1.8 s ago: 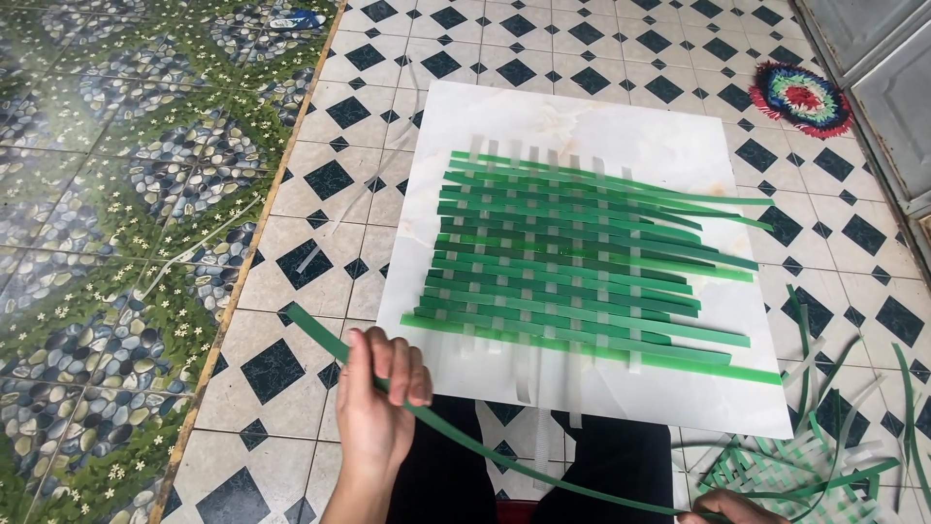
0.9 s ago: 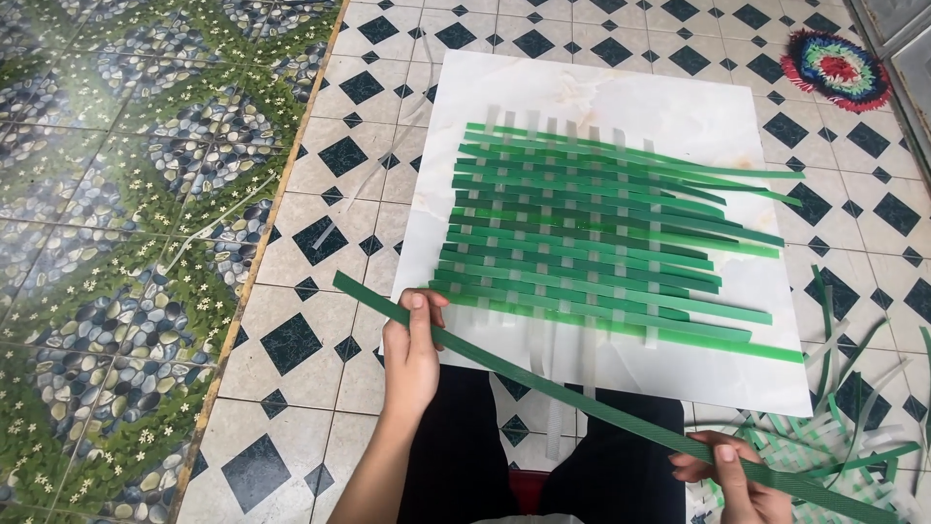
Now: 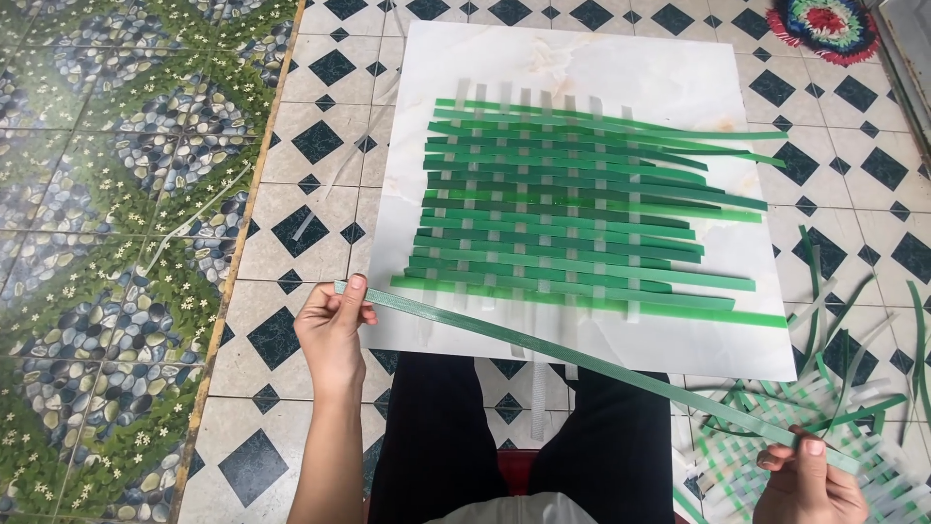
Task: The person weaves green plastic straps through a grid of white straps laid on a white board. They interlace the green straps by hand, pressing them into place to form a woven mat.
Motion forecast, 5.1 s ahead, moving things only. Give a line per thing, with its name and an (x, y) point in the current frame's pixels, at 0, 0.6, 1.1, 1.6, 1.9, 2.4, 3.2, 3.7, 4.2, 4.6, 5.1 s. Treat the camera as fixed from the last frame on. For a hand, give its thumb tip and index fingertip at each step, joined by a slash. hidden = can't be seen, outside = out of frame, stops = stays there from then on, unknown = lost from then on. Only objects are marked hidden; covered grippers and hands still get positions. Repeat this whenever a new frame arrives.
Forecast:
long dark green plastic strap: (604, 368) (621, 385) outside (641, 492) (636, 427) (679, 422) (709, 444) (703, 449) (683, 470) (699, 467) (689, 471)
left hand: (357, 278)/(348, 304) (357, 294)/(366, 299) (372, 390)/(382, 398) (383, 381)/(389, 369) (358, 377)/(373, 371) (380, 376)/(402, 368) (459, 405)/(449, 423) (450, 401)/(454, 404) (448, 407)/(459, 404) (436, 396)/(446, 384) (430, 388)/(436, 380)
right hand: (813, 439)/(790, 448) (897, 473)/(871, 463) (893, 490)/(867, 486) (842, 458)/(809, 480) (820, 447)/(785, 442) (856, 485)/(840, 471) (796, 455)/(793, 449) (809, 454)/(787, 456) (816, 461)/(804, 451) (819, 461)/(810, 450) (822, 462)/(807, 457)

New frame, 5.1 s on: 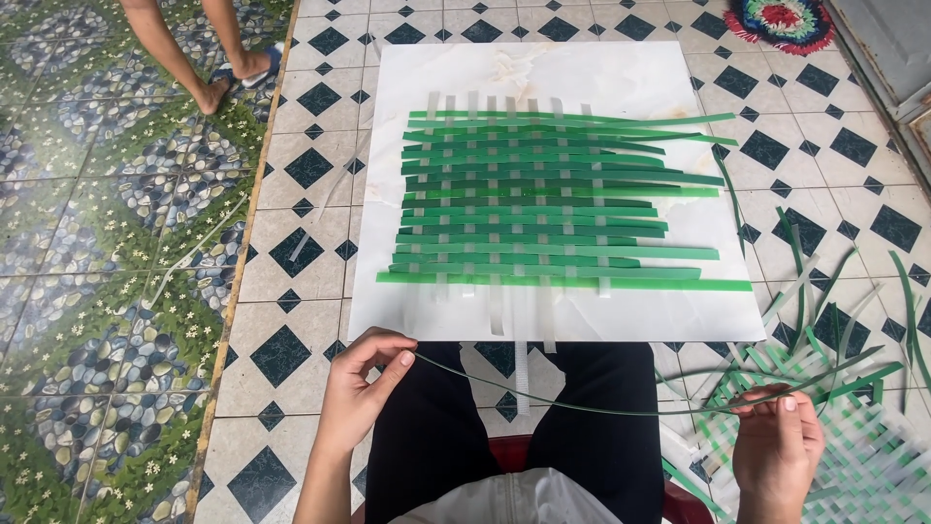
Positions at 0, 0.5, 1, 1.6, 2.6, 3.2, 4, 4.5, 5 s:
long dark green plastic strap: (655, 413) (661, 389) (649, 427) (644, 441) (626, 428) (636, 421) (636, 409) (635, 384) (634, 388)
left hand: (411, 356)/(416, 348) (421, 366)/(417, 364) (428, 426)/(412, 421) (426, 447)/(409, 432) (422, 414)/(405, 409) (439, 390)/(436, 388) (449, 389)/(444, 387) (455, 397)/(459, 389) (454, 399)/(466, 387)
right hand: (784, 401)/(772, 400) (800, 400)/(801, 408) (797, 401)/(805, 403) (790, 399)/(793, 404) (760, 388)/(760, 388) (780, 388)/(769, 390) (767, 386)/(755, 383) (758, 386)/(753, 384) (760, 387)/(751, 387)

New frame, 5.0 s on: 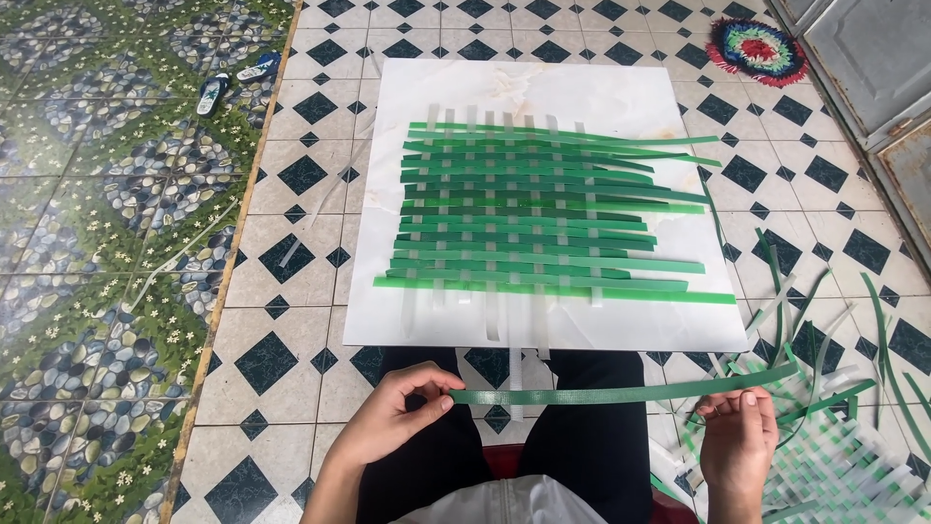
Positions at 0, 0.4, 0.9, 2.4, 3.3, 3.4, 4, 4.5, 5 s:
long dark green plastic strap: (628, 394) (631, 426) (631, 415) (647, 401) (666, 390) (666, 390) (657, 404) (667, 418) (674, 401)
left hand: (454, 402)/(465, 390) (458, 407)/(466, 405) (456, 406)/(462, 402) (472, 430)/(461, 428) (468, 414)/(468, 398) (468, 415)/(478, 399) (471, 409)/(461, 407) stops
right hand: (747, 396)/(739, 396) (751, 396)/(732, 398) (750, 397)/(739, 397) (725, 386)/(742, 394) (729, 386)/(745, 402) (731, 387)/(745, 402) (738, 390)/(742, 396) (742, 388)/(732, 397) (747, 391)/(732, 385)

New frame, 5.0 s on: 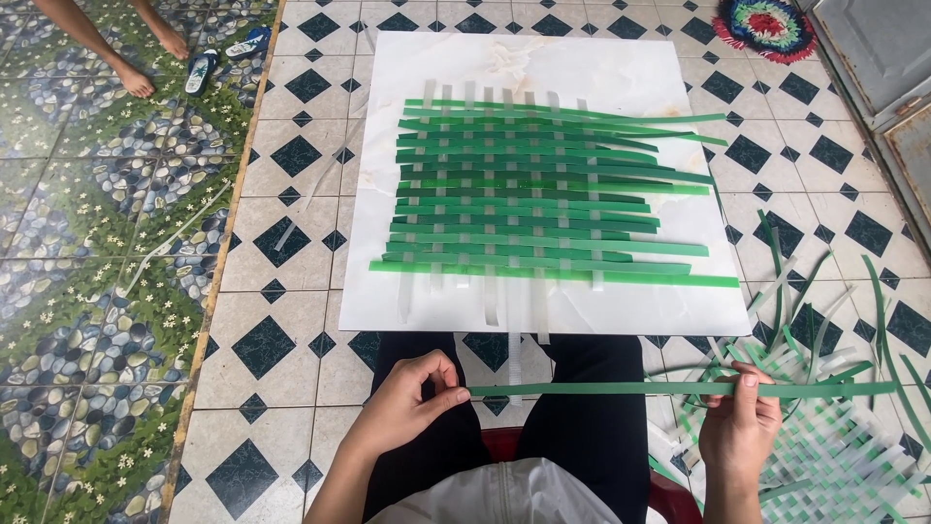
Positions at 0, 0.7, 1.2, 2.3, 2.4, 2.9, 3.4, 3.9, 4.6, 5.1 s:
long dark green plastic strap: (676, 387) (659, 388) (657, 388) (656, 388) (656, 388) (658, 386) (664, 381) (656, 392) (754, 366) (750, 317)
left hand: (468, 392)/(452, 393) (470, 396)/(450, 397) (469, 394)/(449, 393) (466, 390)/(447, 389) (467, 391)/(448, 390) (465, 386)/(443, 385) (467, 389)/(448, 390) (480, 393)/(460, 392) (558, 302)/(565, 272) (557, 294)/(561, 275)
right hand: (749, 376)/(735, 370) (700, 384)/(691, 376) (696, 382)/(689, 368) (697, 383)/(700, 398) (696, 382)/(689, 382) (692, 384)/(687, 384) (691, 380)/(687, 393) (680, 396)/(685, 387) (777, 372)/(761, 372) (772, 313)/(757, 318)

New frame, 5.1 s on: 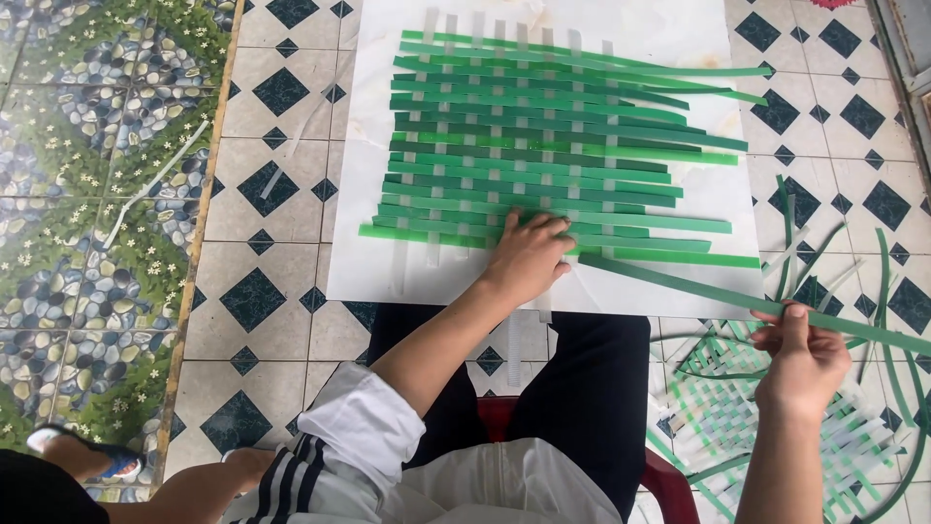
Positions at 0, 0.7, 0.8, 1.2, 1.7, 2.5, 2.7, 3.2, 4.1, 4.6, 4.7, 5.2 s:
long dark green plastic strap: (771, 307) (753, 275) (753, 279) (735, 282) (728, 279) (726, 274) (728, 275) (749, 301) (738, 293) (733, 295) (732, 293) (733, 287)
left hand: (564, 271)/(569, 250) (558, 288)/(571, 244) (558, 280)/(572, 245) (549, 263)/(558, 251) (550, 273)/(554, 258) (549, 284)/(547, 264) (549, 284)/(546, 263) (551, 283)/(572, 252) (550, 272)/(570, 255) stops
right hand: (797, 306)/(779, 308) (777, 267)/(761, 271) (770, 272)/(762, 282) (749, 273)/(744, 278) (743, 272)/(744, 273) (745, 273)/(748, 270) (754, 269)/(759, 272) (778, 299)/(782, 303) (746, 300)/(754, 290) (741, 297)/(749, 293) (737, 297)/(746, 292) (743, 284)/(751, 286)

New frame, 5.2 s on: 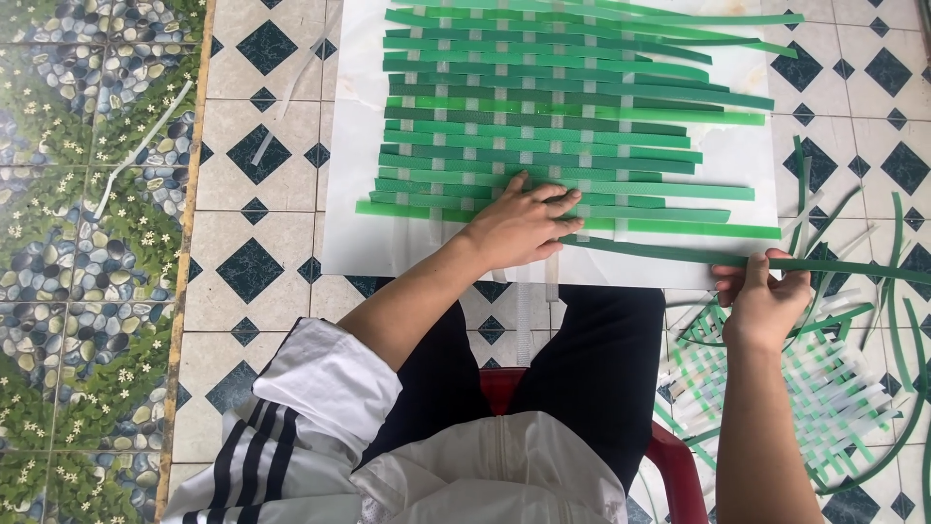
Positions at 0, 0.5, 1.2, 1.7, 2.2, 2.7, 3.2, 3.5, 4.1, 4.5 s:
long dark green plastic strap: (749, 261) (751, 258) (735, 245) (732, 243) (729, 243) (738, 249) (741, 251) (731, 248) (724, 245) (718, 241)
left hand: (561, 248)/(579, 226) (559, 251)/(582, 225) (536, 262)/(584, 227) (533, 267)/(575, 223) (512, 313)/(526, 237) (529, 293)/(531, 255) (537, 289)/(526, 253) (538, 290)/(518, 249) (506, 259)/(521, 232) (512, 258)/(522, 231)
right hand: (761, 257)/(770, 259) (758, 253)/(766, 256) (737, 238)/(742, 251) (725, 236)/(729, 254) (722, 238)/(726, 253) (735, 244)/(737, 257) (737, 243)/(742, 248) (723, 240)/(728, 251) (718, 238)/(726, 245) (711, 234)/(714, 239)

